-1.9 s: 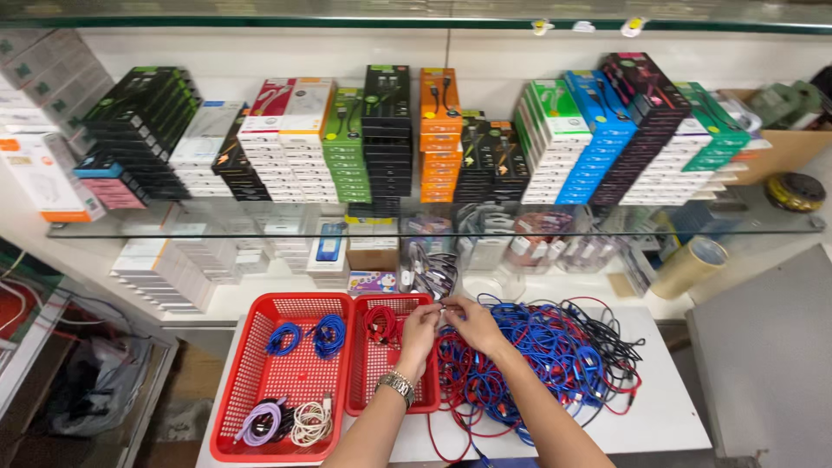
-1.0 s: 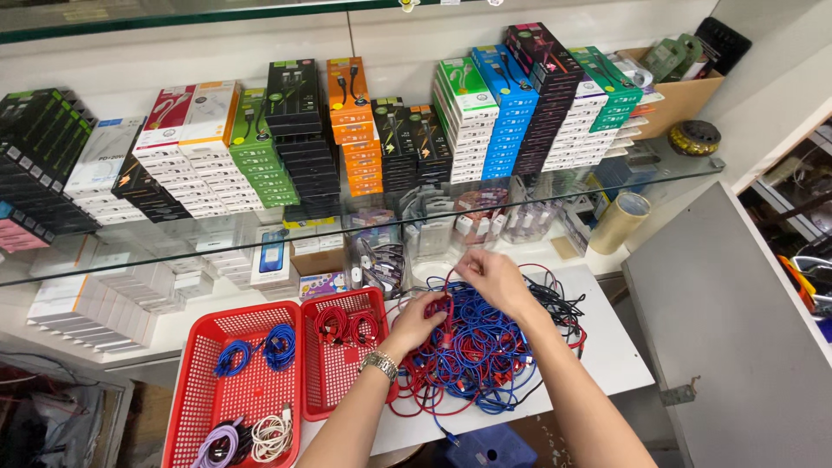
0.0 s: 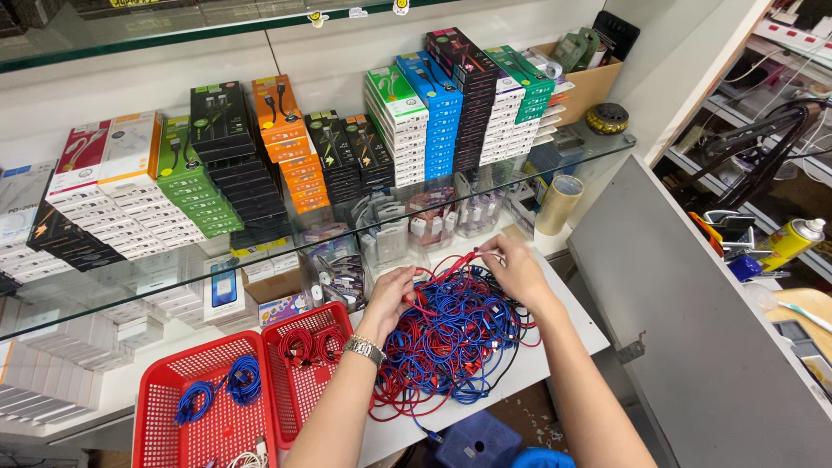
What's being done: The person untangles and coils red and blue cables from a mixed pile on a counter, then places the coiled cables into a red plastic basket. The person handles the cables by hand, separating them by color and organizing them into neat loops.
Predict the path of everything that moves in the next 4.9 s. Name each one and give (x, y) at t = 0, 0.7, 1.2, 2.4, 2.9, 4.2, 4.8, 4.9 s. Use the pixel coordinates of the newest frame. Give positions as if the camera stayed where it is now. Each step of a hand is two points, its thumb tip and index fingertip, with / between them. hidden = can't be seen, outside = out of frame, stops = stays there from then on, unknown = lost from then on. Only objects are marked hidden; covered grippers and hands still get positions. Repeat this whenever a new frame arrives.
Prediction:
red braided cable: (445, 274) (455, 271) (481, 292) (396, 272) (343, 287) (423, 284) (422, 255) (418, 257)
left hand: (413, 269)/(421, 274) (418, 292)/(419, 304) (363, 292)/(373, 289) (387, 289)/(393, 281) (302, 263)/(322, 274) (417, 286)/(419, 309) (396, 243)/(408, 250) (389, 229)/(404, 240)
right hand: (484, 253)/(487, 249) (475, 274)/(473, 275) (549, 257)/(545, 260) (438, 257)/(429, 266) (412, 320)/(419, 319) (452, 301)/(448, 258) (446, 268)/(437, 275) (441, 272)/(434, 281)

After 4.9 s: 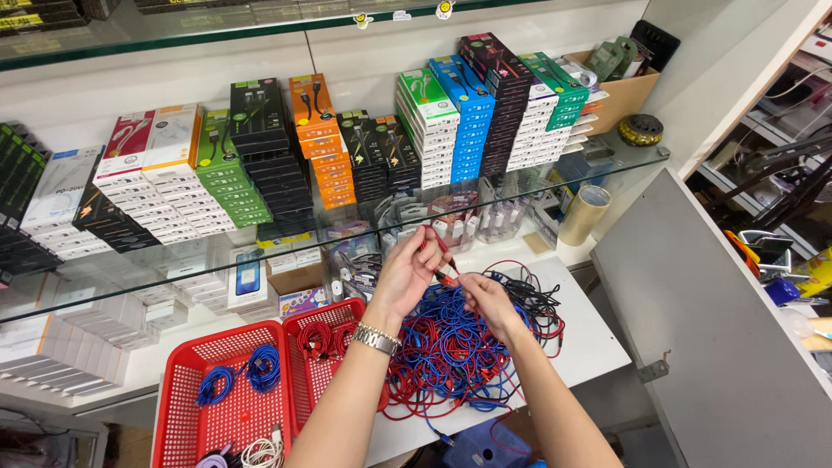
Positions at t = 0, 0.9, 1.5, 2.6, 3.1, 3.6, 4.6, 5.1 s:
red braided cable: (445, 259) (448, 278) (444, 272) (431, 277) (414, 315) (375, 261) (388, 265) (429, 292)
left hand: (420, 229)/(434, 241) (432, 268)/(441, 278) (434, 267)/(442, 281) (417, 259)/(427, 264) (421, 299)/(418, 332) (380, 246)/(389, 247) (393, 251)/(403, 249) (416, 277)/(428, 290)
right hand: (465, 275)/(457, 284) (465, 278)/(459, 288) (464, 271)/(458, 281) (441, 305)/(430, 311) (461, 288)/(457, 296) (429, 330)/(425, 337) (415, 348)/(415, 362) (445, 310)/(437, 308)

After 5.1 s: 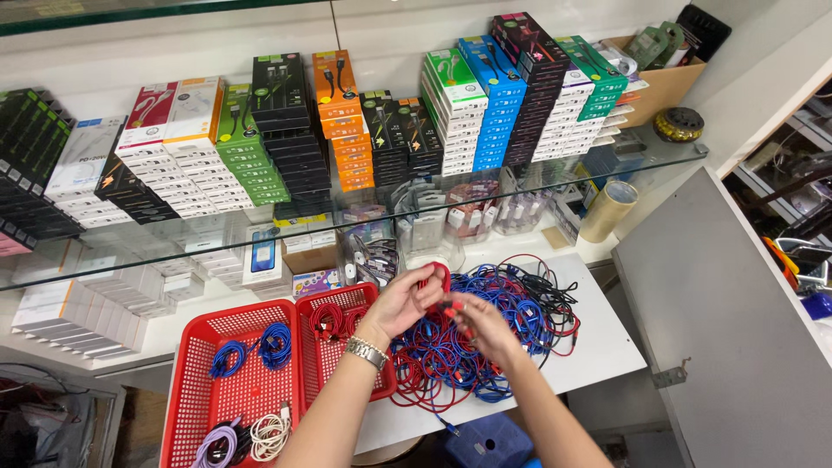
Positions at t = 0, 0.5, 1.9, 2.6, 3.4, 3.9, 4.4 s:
red braided cable: (442, 283) (429, 285) (462, 317) (401, 302) (352, 314) (357, 321) (357, 321)
left hand: (429, 266)/(441, 281) (433, 275)/(432, 288) (462, 319)/(458, 307) (382, 309)/(377, 304) (345, 325)/(337, 319) (388, 298)/(388, 292) (442, 292)/(447, 291)
right hand: (457, 302)/(449, 299) (431, 300)/(437, 283) (463, 314)/(474, 311) (405, 293)/(406, 285) (353, 309)/(352, 291) (428, 321)/(431, 312) (451, 269)/(454, 273)

